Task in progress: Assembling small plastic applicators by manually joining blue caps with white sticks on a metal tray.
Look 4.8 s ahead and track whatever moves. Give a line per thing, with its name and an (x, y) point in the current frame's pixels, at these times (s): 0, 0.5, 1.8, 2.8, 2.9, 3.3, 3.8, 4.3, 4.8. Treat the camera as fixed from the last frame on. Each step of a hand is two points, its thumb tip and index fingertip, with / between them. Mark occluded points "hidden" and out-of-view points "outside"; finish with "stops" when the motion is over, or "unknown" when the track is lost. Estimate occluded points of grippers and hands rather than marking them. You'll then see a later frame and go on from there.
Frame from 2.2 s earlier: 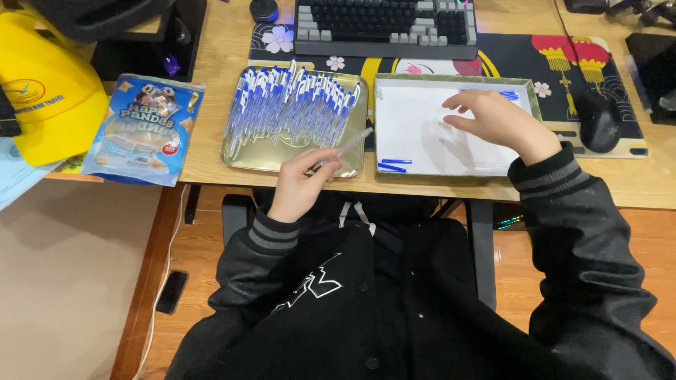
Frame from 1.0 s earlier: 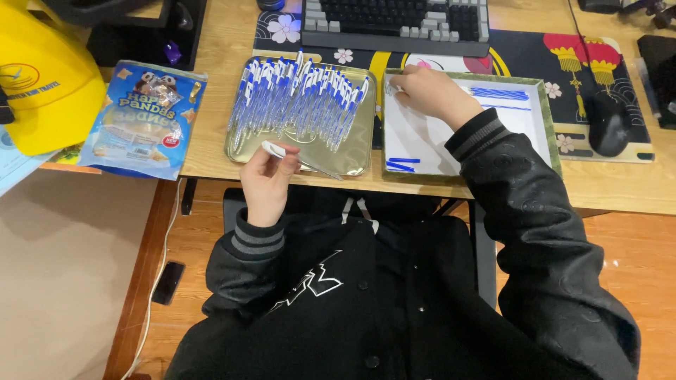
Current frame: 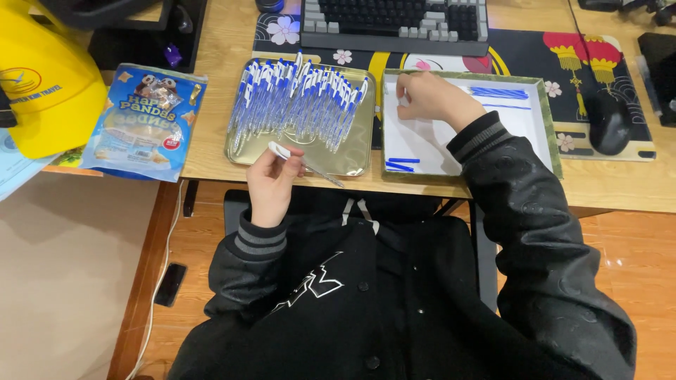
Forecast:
clear pen barrel with white clip: (304, 165) (328, 183) (356, 188) (353, 184) (353, 184) (358, 184) (369, 192) (361, 187) (356, 188)
thin blue ink refill: hidden hidden hidden (489, 79) (485, 105) (452, 149) (428, 170) hidden hidden
left hand: (297, 156)/(302, 154) (328, 171)/(333, 155) (368, 191)/(378, 170) (365, 186)/(375, 166) (363, 186)/(374, 168) (373, 183)/(382, 170) (387, 193)/(391, 183) (378, 184)/(382, 177) (376, 184)/(381, 177)
right hand: (400, 112)/(401, 102) (406, 109)/(402, 100) (436, 127)/(430, 124) (490, 101)/(487, 75) (486, 115)/(473, 107) (450, 147)/(437, 147) (431, 168)/(434, 155) (416, 153)/(412, 151) (411, 158)/(412, 154)

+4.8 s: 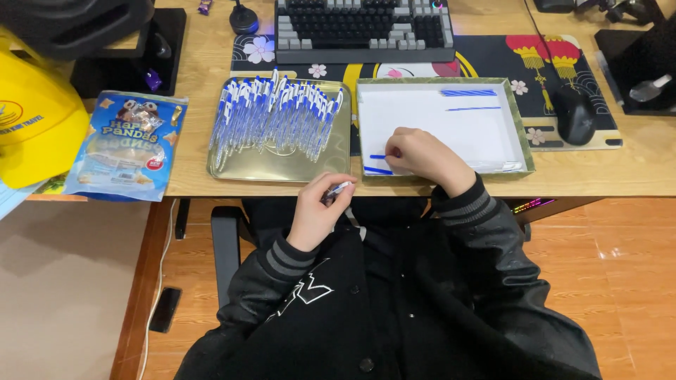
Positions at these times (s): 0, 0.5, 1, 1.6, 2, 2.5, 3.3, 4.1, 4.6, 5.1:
clear pen barrel with white clip: (334, 191) (338, 193) (343, 199) (344, 199) (345, 198) (344, 197) (350, 190) (375, 199) (377, 195) (230, 121)
blue pen plunger cap: (381, 157) (367, 190) (379, 189) (372, 189) (369, 190) (364, 191) hidden hidden hidden hidden
left hand: (353, 186)/(356, 179) (354, 188)/(357, 180) (360, 192)/(364, 184) (360, 196)/(363, 187) (361, 197)/(363, 187) (364, 197)/(354, 180) (362, 196)/(358, 181) (368, 205)/(376, 191) (370, 200)/(377, 188) (238, 127)/(231, 105)
right hand: (387, 160)/(388, 156) (374, 196)/(365, 189) (371, 197)/(373, 185) (366, 195)/(365, 186) (372, 192)/(369, 186) (364, 194)/(359, 190) (375, 183)/(368, 185) (376, 195)/(393, 142) (376, 202)/(388, 145) (412, 167)/(427, 128)

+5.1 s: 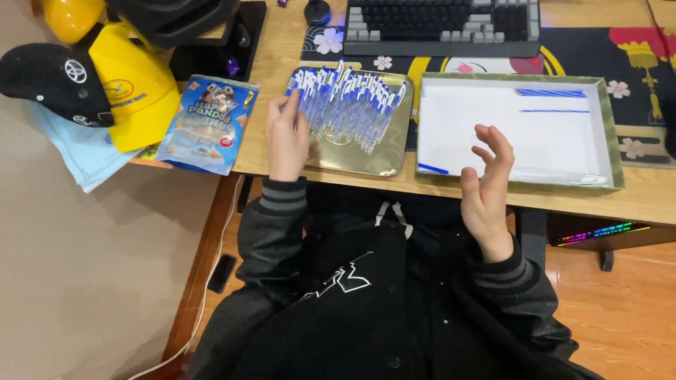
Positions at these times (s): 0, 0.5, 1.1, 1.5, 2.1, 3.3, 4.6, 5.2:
clear pen barrel with white clip: hidden hidden hidden hidden (546, 170) (349, 118) (333, 148) (335, 164)
left hand: (301, 114)/(297, 93) (338, 101)/(334, 88) (356, 108)/(344, 89) (358, 114)/(341, 88) (375, 127)/(356, 94) (350, 144)/(357, 131) (343, 142)/(346, 120) (349, 165)/(355, 139)
right hand: (469, 167)/(492, 128) (532, 140)/(548, 108) (533, 139)/(547, 111) (520, 141)/(536, 110) (546, 165)/(545, 171) (430, 103)/(426, 92) (445, 94)/(447, 94) (440, 91)/(431, 90)

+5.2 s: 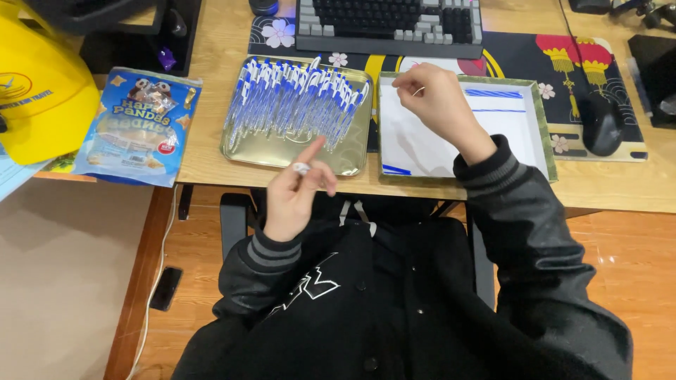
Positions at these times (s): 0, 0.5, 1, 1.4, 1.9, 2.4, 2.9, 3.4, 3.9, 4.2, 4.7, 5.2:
clear pen barrel with white clip: (303, 171) (361, 184) (360, 179) (359, 178) (360, 179) (356, 178) (357, 186) (360, 196) (360, 194) (358, 194) (356, 191) (353, 190)
thin blue ink refill: (499, 111) (499, 111) (499, 111) (499, 111) (491, 96) (484, 82) (451, 161) (424, 169) (402, 180) hidden hidden hidden
blue pen plunger cap: (396, 170) (396, 170) (396, 170) (396, 170) (396, 170) (396, 170) (396, 170) (396, 170) (396, 170) (396, 170) (393, 156) (407, 140)
left hand: (319, 173)/(322, 142) (375, 187)/(378, 163) (370, 182)/(373, 161) (371, 181)/(375, 161) (372, 182)/(376, 164) (368, 180)/(371, 169) (374, 184)/(379, 174) (383, 193)/(386, 187) (379, 190)/(384, 183) (378, 189)/(383, 182) (375, 188)/(380, 175) (374, 186)/(378, 179)
right hand: (403, 90)/(394, 90) (381, 184)/(377, 175) (378, 180)/(376, 175) (397, 156)/(388, 147) (496, 101)/(496, 107) (492, 101)/(488, 87) (435, 162)/(431, 156) (409, 177)/(408, 167) (393, 187)/(389, 181) (409, 157)/(406, 151) (401, 161)/(399, 157) (413, 151)/(409, 139)

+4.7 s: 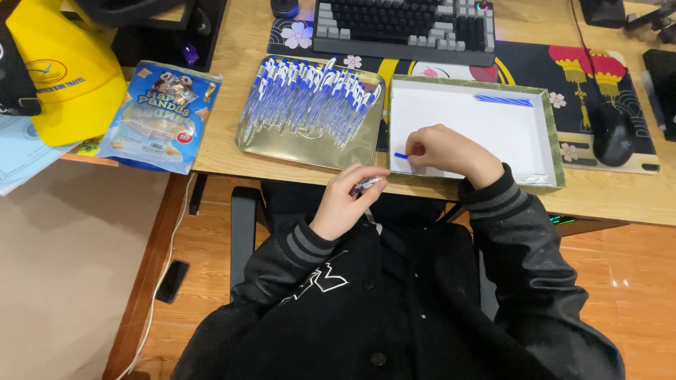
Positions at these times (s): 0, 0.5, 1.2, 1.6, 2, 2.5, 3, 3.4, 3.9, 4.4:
clear pen barrel with white clip: (364, 186) (362, 185) (353, 189) (362, 197) (361, 199) (370, 204) (370, 197) (370, 194) (366, 190) (361, 191)
blue pen plunger cap: (402, 156) (417, 141) (401, 196) (393, 222) (387, 244) (394, 210) (407, 198) (406, 190) (397, 181) (394, 186)
black computer mouse: (614, 135) (614, 135) (614, 135) (614, 135) (614, 135) (614, 135) (614, 135) (614, 135) (601, 122) (568, 112)
left hand: (383, 183)/(389, 172) (382, 182)/(387, 175) (372, 186)/(378, 184) (379, 198)/(387, 195) (383, 200)/(388, 197) (388, 208)/(394, 204) (389, 199)/(395, 191) (388, 197)/(392, 188) (382, 188)/(387, 185) (378, 190)/(385, 185)
right hand: (410, 161)/(408, 158) (422, 152)/(418, 140) (350, 241)/(346, 229) (363, 221)/(369, 212) (388, 248)/(392, 245) (388, 219)/(385, 211) (399, 202)/(399, 194) (514, 135)/(504, 135) (592, 131)/(609, 111) (562, 122)/(576, 99)

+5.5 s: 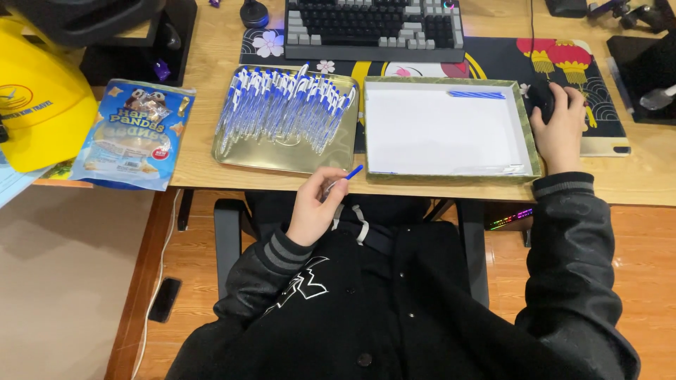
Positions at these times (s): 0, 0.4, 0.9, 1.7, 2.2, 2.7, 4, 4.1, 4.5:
clear pen barrel with white clip: (333, 186) (330, 182) (332, 183) (356, 208) (355, 199) (355, 197) (378, 202) (379, 202) (369, 198)
blue pen plunger cap: (354, 172) (342, 167) (347, 170) (388, 204) (383, 195) (381, 193) (398, 203) (397, 203) (385, 198)
black computer mouse: (543, 101) (555, 105) (558, 107) (565, 120) stops
left hand: (345, 182)/(346, 177) (335, 178)/(341, 174) (336, 180)/(343, 176) (375, 208)/(378, 200) (374, 200)/(376, 191) (372, 198)/(373, 190) (384, 204)/(384, 192) (385, 206)/(386, 194) (382, 201)/(379, 187)
right hand: (537, 109)/(553, 86) (548, 114)/(568, 95) (547, 118)/(569, 97) (379, 210)/(375, 201) (382, 199)/(381, 191) (380, 197)/(379, 189) (386, 206)/(393, 161) (388, 213)/(399, 156) (373, 221)/(383, 161)

